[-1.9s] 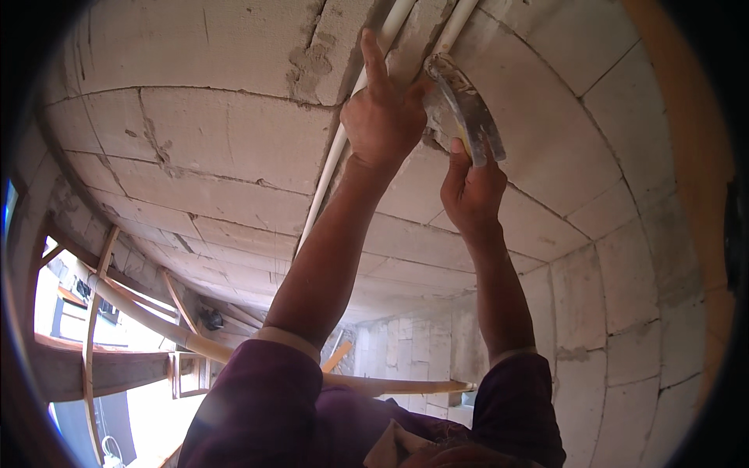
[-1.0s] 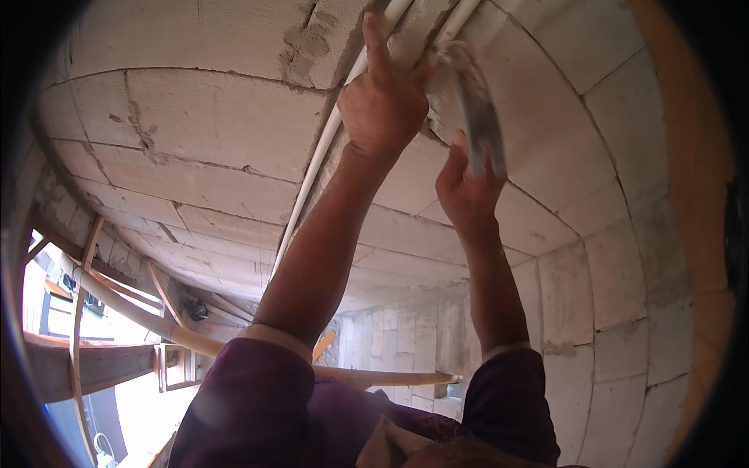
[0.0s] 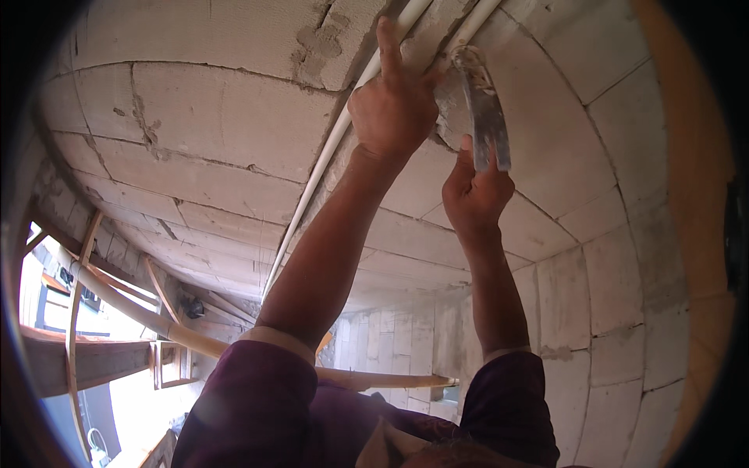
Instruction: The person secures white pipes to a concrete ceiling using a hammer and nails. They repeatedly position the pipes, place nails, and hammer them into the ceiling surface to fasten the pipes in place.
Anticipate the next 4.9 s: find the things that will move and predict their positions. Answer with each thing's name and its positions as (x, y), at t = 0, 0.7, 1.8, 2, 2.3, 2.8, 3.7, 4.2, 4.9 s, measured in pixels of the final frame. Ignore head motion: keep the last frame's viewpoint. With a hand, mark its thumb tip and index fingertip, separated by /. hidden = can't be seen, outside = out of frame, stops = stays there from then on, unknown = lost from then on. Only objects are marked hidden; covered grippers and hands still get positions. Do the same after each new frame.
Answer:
claw hammer with yellow handle: (483, 119) (463, 119) (439, 336) (433, 356) (427, 364) (411, 366) (345, 327) (369, 318) (384, 311)
left hand: (434, 77)/(376, 25) (436, 77)/(376, 24) (393, 105)/(401, 59) (384, 123)/(387, 64) (385, 122)/(371, 57) (279, 256)/(279, 272) (336, 325)/(344, 320) (349, 317)/(357, 308) (338, 306)/(347, 301)
right hand: (462, 150)/(474, 119) (452, 145)/(469, 118) (428, 348)/(433, 340) (423, 366)/(431, 358) (418, 374)/(423, 367) (404, 376)/(403, 374) (332, 340)/(339, 337) (354, 335)/(355, 336) (365, 329)/(366, 333)

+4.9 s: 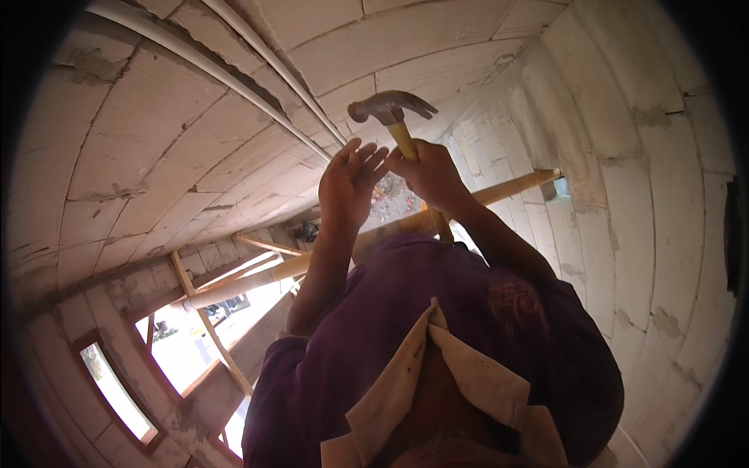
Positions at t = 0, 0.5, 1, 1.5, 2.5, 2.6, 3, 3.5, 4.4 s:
claw hammer with yellow handle: (400, 133) (397, 131) (425, 97) (443, 125) (430, 133) (431, 133) (418, 130) (414, 136) hidden
small dark nail: (379, 159) (379, 156) (141, 27) hidden hidden hidden hidden hidden hidden
left hand: (352, 157)/(360, 146) (375, 159)/(373, 153) (144, 24)/(135, 21) unknown
right hand: (390, 164)/(398, 167) (384, 150)/(392, 159) (404, 117)/(413, 127) (423, 144)/(431, 154) (411, 155)/(425, 159) (413, 156)/(425, 160) (402, 157)/(416, 159) (398, 164)/(412, 162) unknown

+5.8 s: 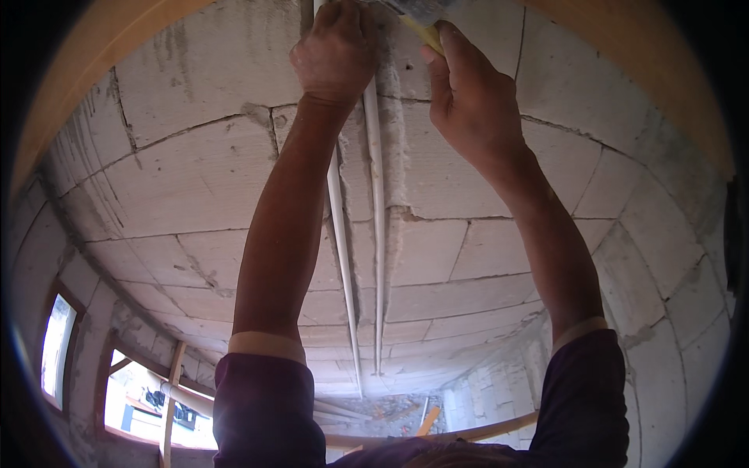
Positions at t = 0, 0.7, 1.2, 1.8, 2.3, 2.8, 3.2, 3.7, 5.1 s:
left hand: (369, 17)/(360, 12) (372, 16)/(360, 15) (374, 12)/(359, 20) (374, 16)/(360, 21) (372, 16)/(363, 22) (369, 14)/outside (367, 16)/(327, 4) (367, 17)/(332, 7) (349, 24)/(330, 5)
right hand: (427, 57)/(436, 34) (427, 58)/(436, 38) (430, 61)/(441, 39) (419, 58)/(433, 37) (423, 56)/(433, 37) (427, 59)/(437, 37) (424, 57)/(434, 36) (421, 55)/(429, 36) (412, 53)/(419, 39)

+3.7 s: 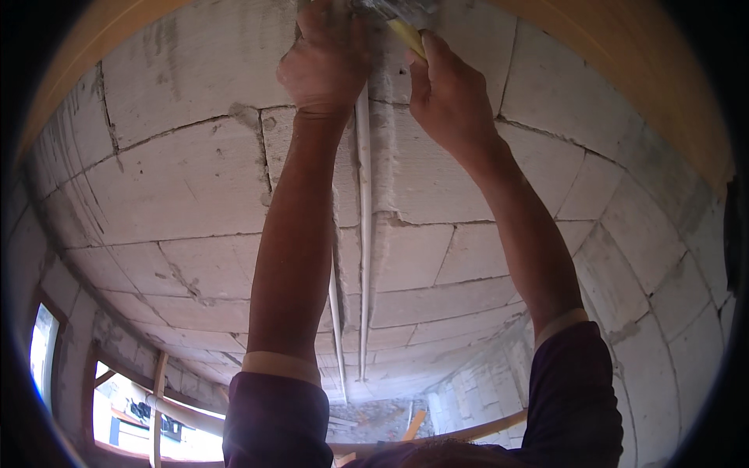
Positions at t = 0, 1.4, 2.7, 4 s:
claw hammer with yellow handle: (408, 36) (411, 33) (495, 246) (501, 364)
left hand: (361, 19)/(326, 7) (342, 25)/(325, 5) (339, 32)/(342, 18) (351, 410)/(347, 417)
right hand: (414, 59)/(423, 41) (405, 58)/(413, 44) (490, 261)/(476, 259) (492, 373)/(496, 379)

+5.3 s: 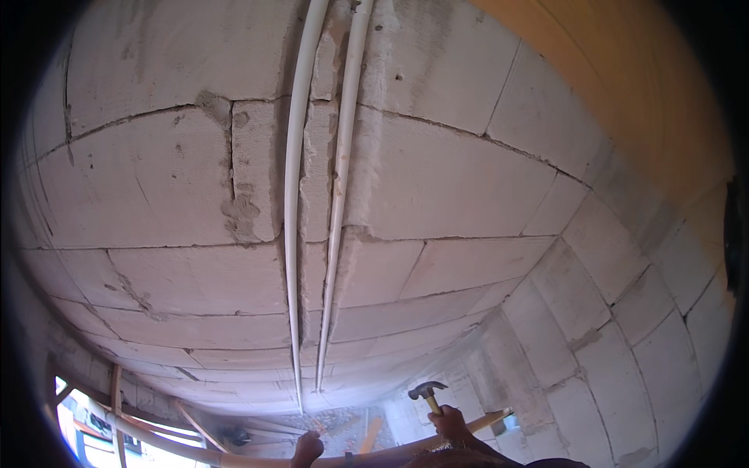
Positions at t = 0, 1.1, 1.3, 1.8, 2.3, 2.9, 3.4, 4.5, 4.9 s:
claw hammer with yellow handle: (433, 404) (436, 416) (426, 417) (411, 422) (394, 443) (399, 442) (400, 434) (402, 428) (403, 426)
left hand: (316, 441)/(319, 438) (308, 435)/(311, 434) (316, 443)/(317, 442) (312, 462)/(313, 460) (317, 456)/(319, 457) (327, 459)/(325, 458) (327, 460)/(324, 457) unknown
right hand: (429, 415)/(435, 419) (433, 427)/(437, 428) (428, 426)/(435, 428) (410, 430)/(417, 431) (393, 449)/(400, 450) (392, 451)/(397, 456) (399, 447)/(403, 447) (399, 440)/(405, 442) (404, 437)/(410, 441)

